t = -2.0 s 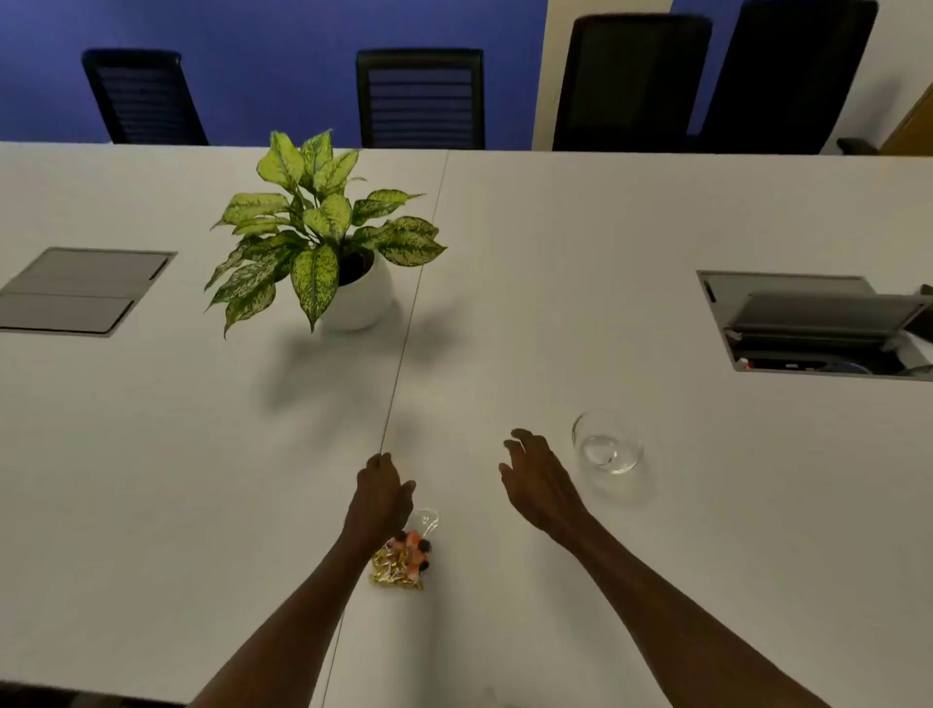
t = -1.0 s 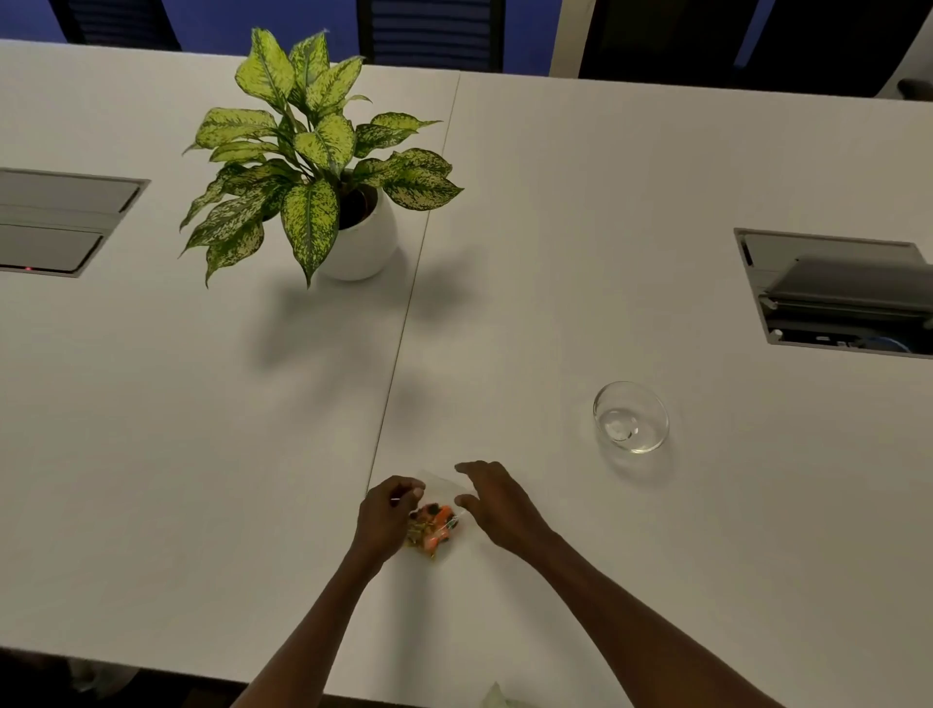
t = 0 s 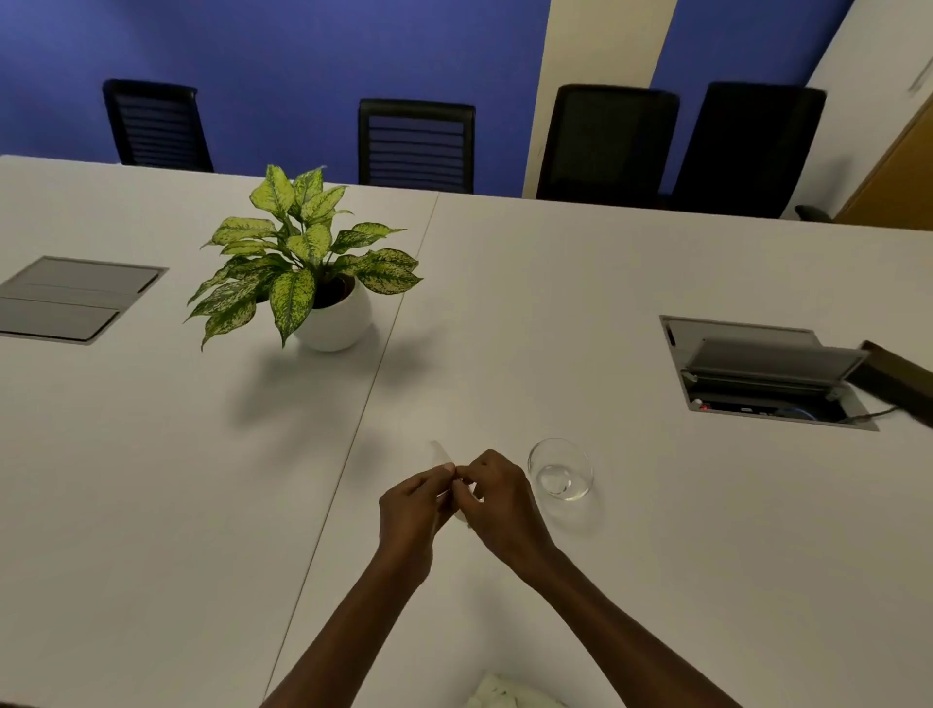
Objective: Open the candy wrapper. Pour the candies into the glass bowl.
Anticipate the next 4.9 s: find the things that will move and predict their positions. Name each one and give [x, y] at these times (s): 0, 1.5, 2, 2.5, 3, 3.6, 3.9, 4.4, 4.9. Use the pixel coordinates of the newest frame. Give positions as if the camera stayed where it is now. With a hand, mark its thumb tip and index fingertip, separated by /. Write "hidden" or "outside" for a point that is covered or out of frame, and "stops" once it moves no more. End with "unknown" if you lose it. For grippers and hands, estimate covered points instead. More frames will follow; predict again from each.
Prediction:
clear plastic candy bag: [452, 482] [504, 473] [516, 453] [505, 440] [500, 442] [532, 473] [542, 484] [551, 478] [558, 474]
gold and orange candies: hidden [503, 495] [512, 456] [497, 450] [495, 463] [516, 483] [527, 491] [550, 480] [560, 470]
left hand: [451, 472]/[461, 470] [500, 451]/[513, 461] [484, 442]/[486, 445] [488, 429]/[490, 429] [469, 456]/[480, 475] [509, 469]/[520, 472] [512, 481]/[526, 480] [520, 473]/[528, 466] [530, 461]/[540, 455]
right hand: [458, 475]/[451, 482] [519, 453]/[513, 468] [557, 437]/[555, 444] [505, 452]/[505, 447] [513, 438]/[508, 447] [567, 453]/[563, 452] [582, 473]/[577, 472] stops

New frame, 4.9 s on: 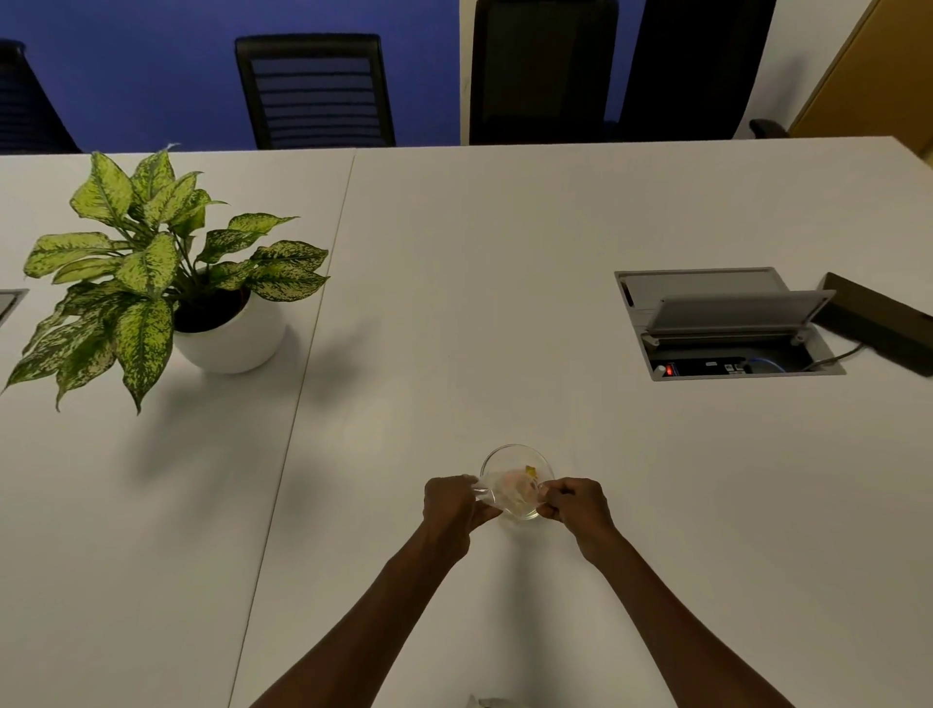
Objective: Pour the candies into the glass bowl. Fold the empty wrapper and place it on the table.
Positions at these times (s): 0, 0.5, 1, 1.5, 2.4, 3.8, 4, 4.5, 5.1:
clear plastic candy bag: [512, 496] [514, 497] [493, 465] [492, 460] [439, 484] [332, 593] [327, 602] [317, 609] [301, 613]
left hand: [477, 492]/[487, 484] [467, 483]/[478, 480] [447, 478]/[463, 471] [441, 480]/[460, 468] [403, 482]/[390, 477] [291, 609]/[300, 587] [279, 617]/[283, 597] [277, 634]/[278, 602] [336, 587]/[339, 554]
right hand: [542, 494]/[538, 494] [547, 491]/[542, 489] [503, 495]/[524, 462] [501, 472]/[510, 459] [457, 510]/[454, 510] [340, 627]/[342, 560] [340, 635]/[340, 564] [337, 642]/[332, 570] [412, 608]/[416, 562]

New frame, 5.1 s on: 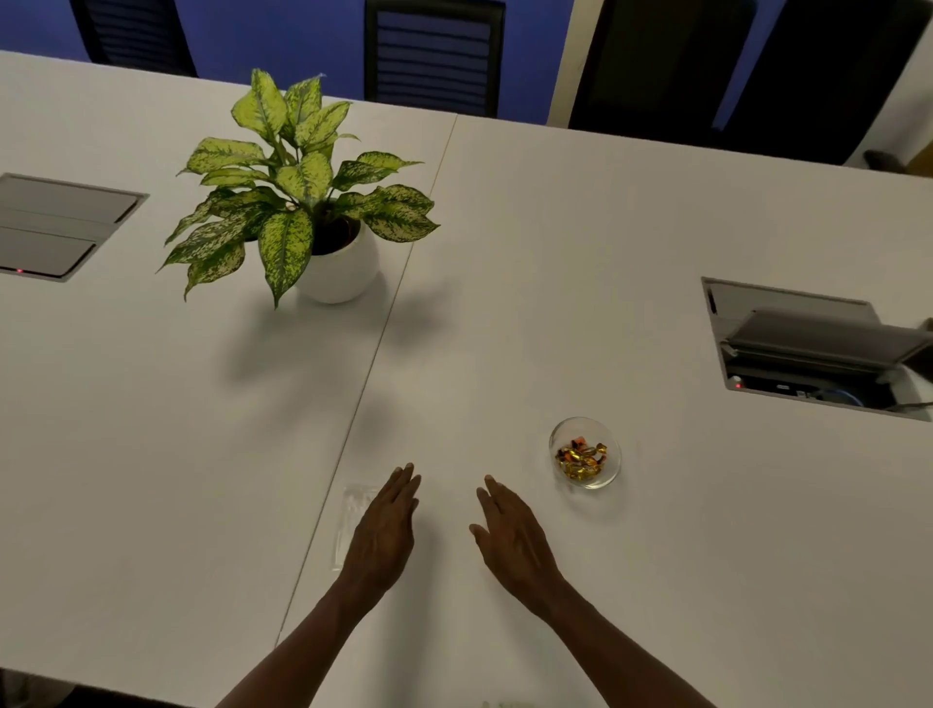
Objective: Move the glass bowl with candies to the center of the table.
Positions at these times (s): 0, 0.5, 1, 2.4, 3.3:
small glass bowl: [585, 454] [585, 454] [585, 454] [549, 311] [538, 299]
gold and orange candies: [580, 460] [580, 460] [581, 460] [545, 321] [536, 310]
left hand: [412, 505]/[417, 478] [512, 463]/[519, 454] [542, 452]/[558, 461] [519, 309]/[527, 313] [514, 292]/[515, 294]
right hand: [474, 542]/[483, 502] [606, 500]/[613, 485] [614, 464]/[617, 465] [578, 313]/[579, 330] [562, 302]/[564, 317]

